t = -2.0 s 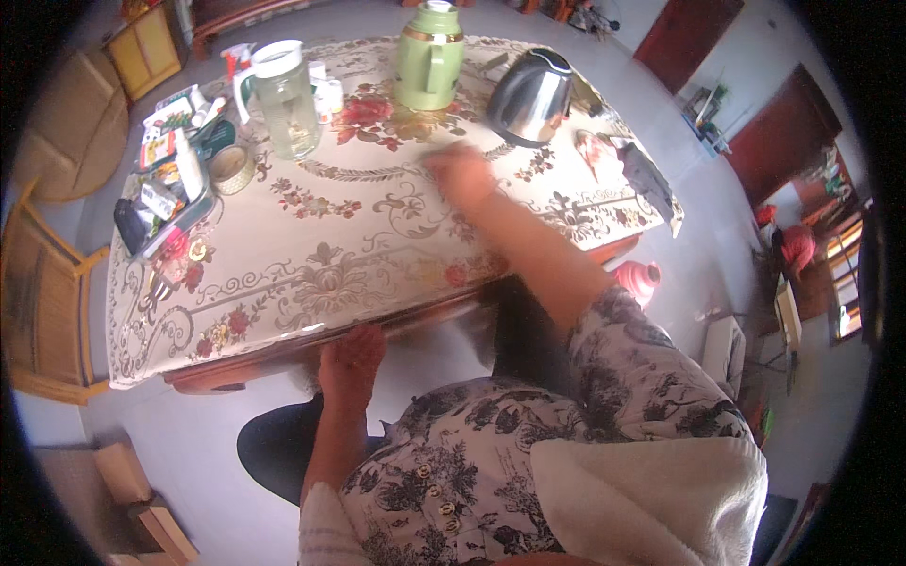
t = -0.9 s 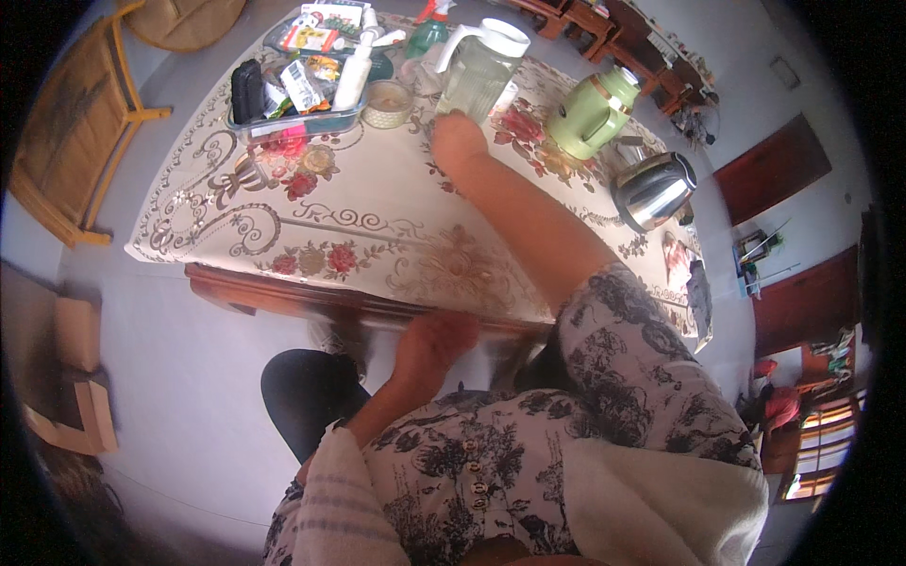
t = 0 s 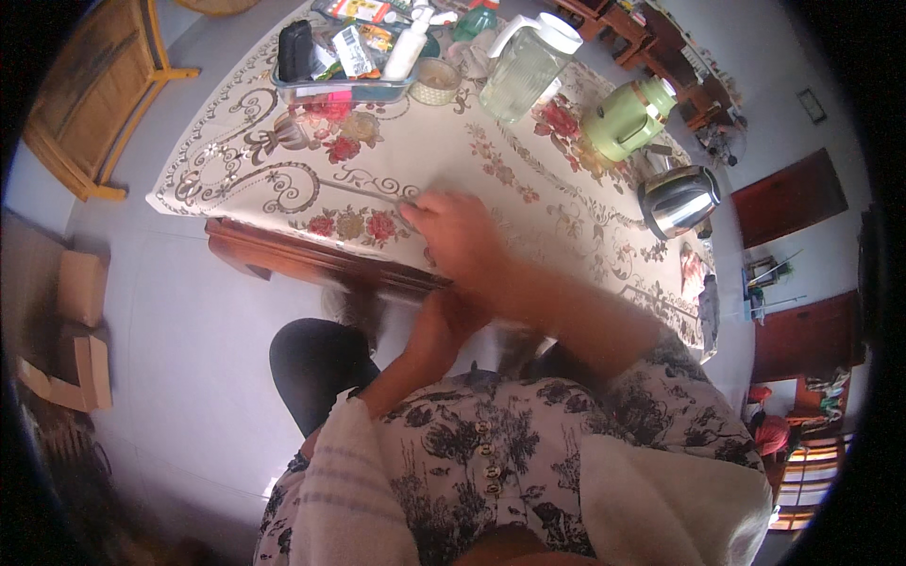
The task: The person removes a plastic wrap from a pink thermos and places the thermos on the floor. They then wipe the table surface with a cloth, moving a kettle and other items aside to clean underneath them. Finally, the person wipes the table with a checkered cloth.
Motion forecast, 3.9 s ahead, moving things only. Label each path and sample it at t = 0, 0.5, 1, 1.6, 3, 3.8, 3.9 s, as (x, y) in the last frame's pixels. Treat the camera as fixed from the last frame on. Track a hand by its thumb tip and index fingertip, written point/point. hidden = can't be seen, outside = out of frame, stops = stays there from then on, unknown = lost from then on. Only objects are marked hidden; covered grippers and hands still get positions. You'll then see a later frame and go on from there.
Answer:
small grey wiping cloth: (412, 214) (361, 203) (616, 297) (349, 176) (462, 142) (563, 155) (573, 172)
left hand: (450, 287)/(481, 288) (435, 280)/(462, 279) (441, 290)/(471, 290) (439, 288)/(466, 284) (455, 297)/(477, 297) (476, 305)/(495, 312) (474, 301)/(493, 307)
right hand: (420, 220)/(405, 202) (393, 216)/(363, 216) (615, 306)/(607, 289) (354, 198)/(325, 196) (461, 157)/(457, 152) (528, 175)/(530, 168) (579, 189)/(581, 188)

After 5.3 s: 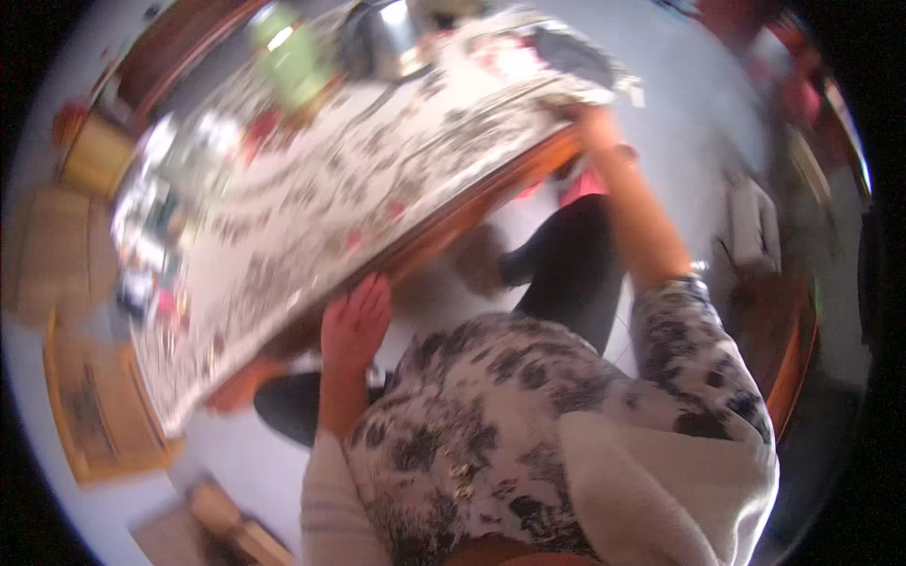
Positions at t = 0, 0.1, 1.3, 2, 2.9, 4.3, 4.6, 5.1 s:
small grey wiping cloth: (563, 108) (560, 111) (369, 130) stops
left hand: (340, 300)/(369, 280) (328, 304)/(364, 281) (239, 286)/(305, 212) (280, 292)/(328, 267) unknown
right hand: (523, 135)/(512, 126) (575, 116)/(566, 108) (545, 170)/(505, 171) (561, 253)/(549, 255) (488, 261)/(484, 255) (514, 256)/(514, 238) (503, 192)/(503, 178) (490, 233)/(487, 232)

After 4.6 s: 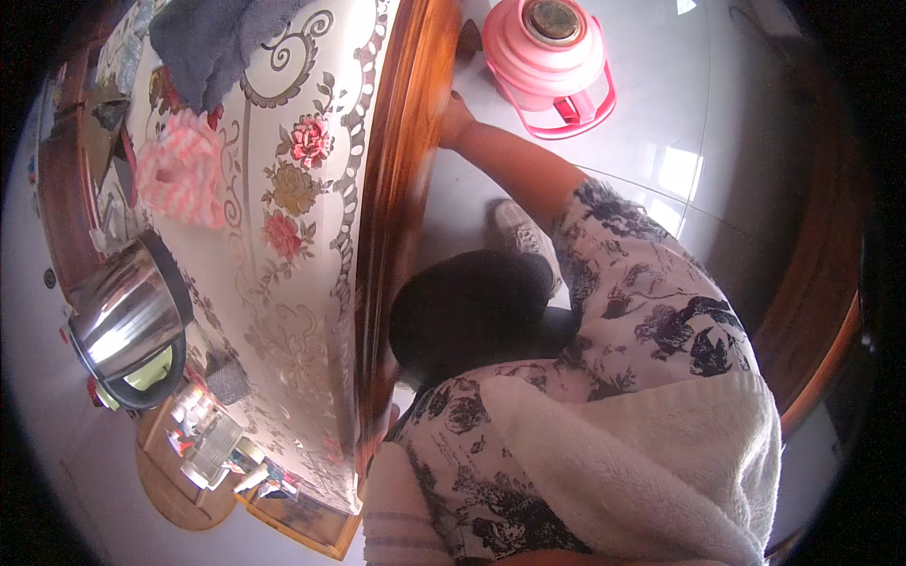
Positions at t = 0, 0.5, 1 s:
right hand: (420, 117)/(407, 97) (445, 166)/(442, 158) (450, 174)/(446, 167)

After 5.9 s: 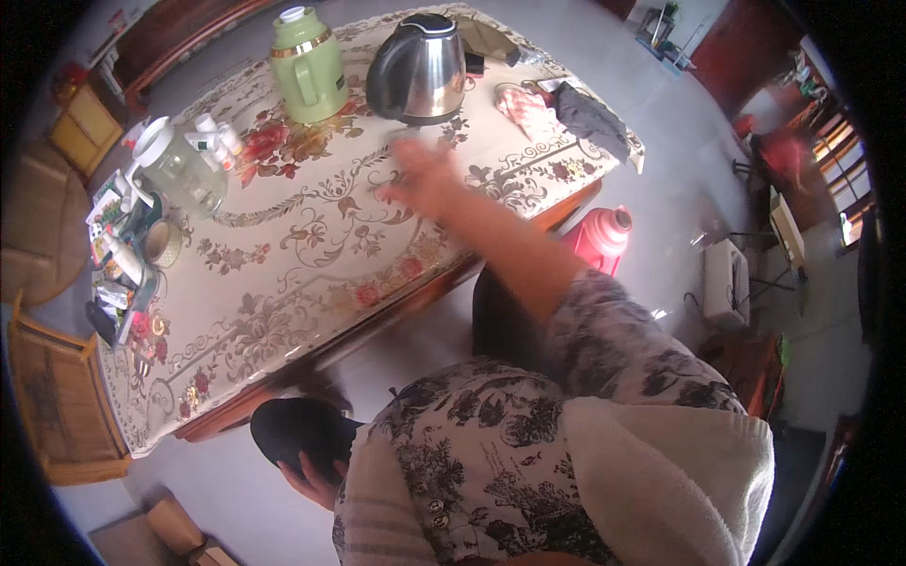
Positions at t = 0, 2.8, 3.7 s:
small grey wiping cloth: (406, 153) (374, 239) (380, 315)
left hand: (328, 459)/(295, 452) (330, 442)/(297, 429) (341, 321)/(347, 310)
right hand: (382, 196)/(398, 143) (379, 306)/(383, 233) (407, 322)/(370, 290)

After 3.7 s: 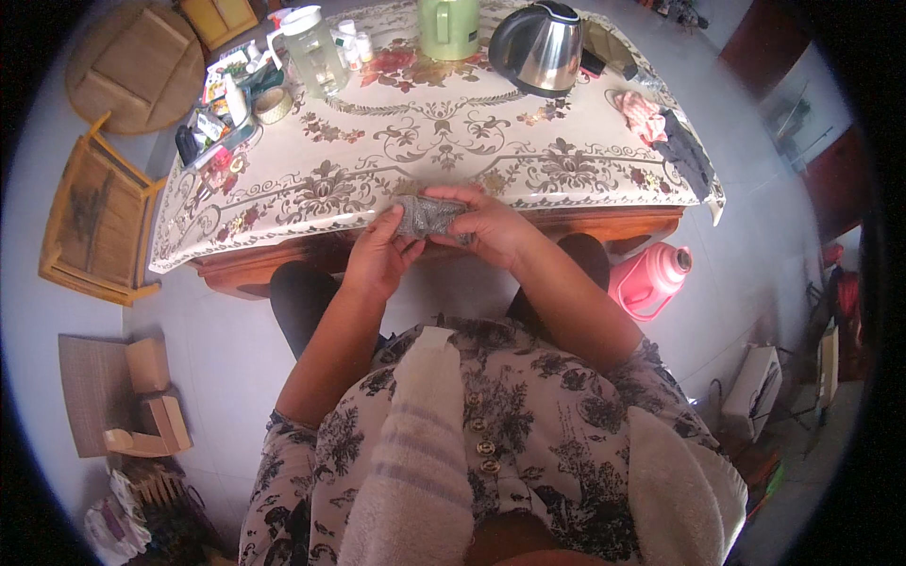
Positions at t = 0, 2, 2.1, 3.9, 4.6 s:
small grey wiping cloth: (429, 216) (225, 195) (228, 192) (312, 134) (197, 230)
left hand: (394, 206)/(403, 205) (248, 207)/(228, 181) (250, 208)/(234, 182) (351, 134)/(320, 120) (208, 229)/(184, 228)
right hand: (448, 227)/(430, 193) (583, 165)/(581, 162) (586, 167)/(584, 162) (588, 176)/(583, 167) (564, 172)/(555, 154)

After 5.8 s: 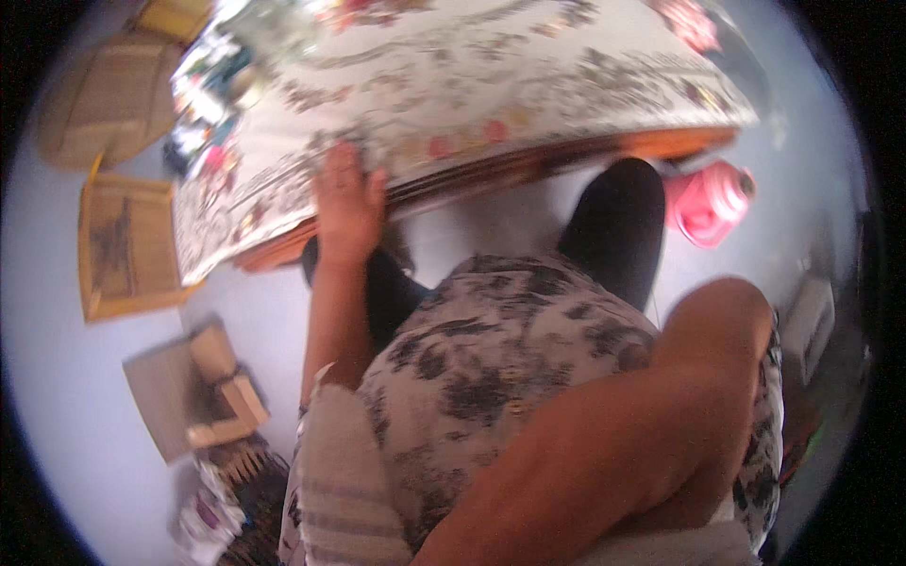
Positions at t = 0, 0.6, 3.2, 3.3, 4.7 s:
small grey wiping cloth: (340, 153) (277, 123) outside stops
pink and white checkered cloth: (688, 23) (688, 23) (688, 23) (688, 23) (577, 31)
left hand: (381, 174)/(349, 144) (286, 131)/(272, 122) (443, 92)/(419, 51) (448, 119)/(422, 74) (460, 157)/(438, 111)
right hand: (544, 398)/(469, 334) (441, 557)/(224, 505) (664, 208)/(672, 185) (664, 189)/(674, 171) (581, 40)/(578, 20)

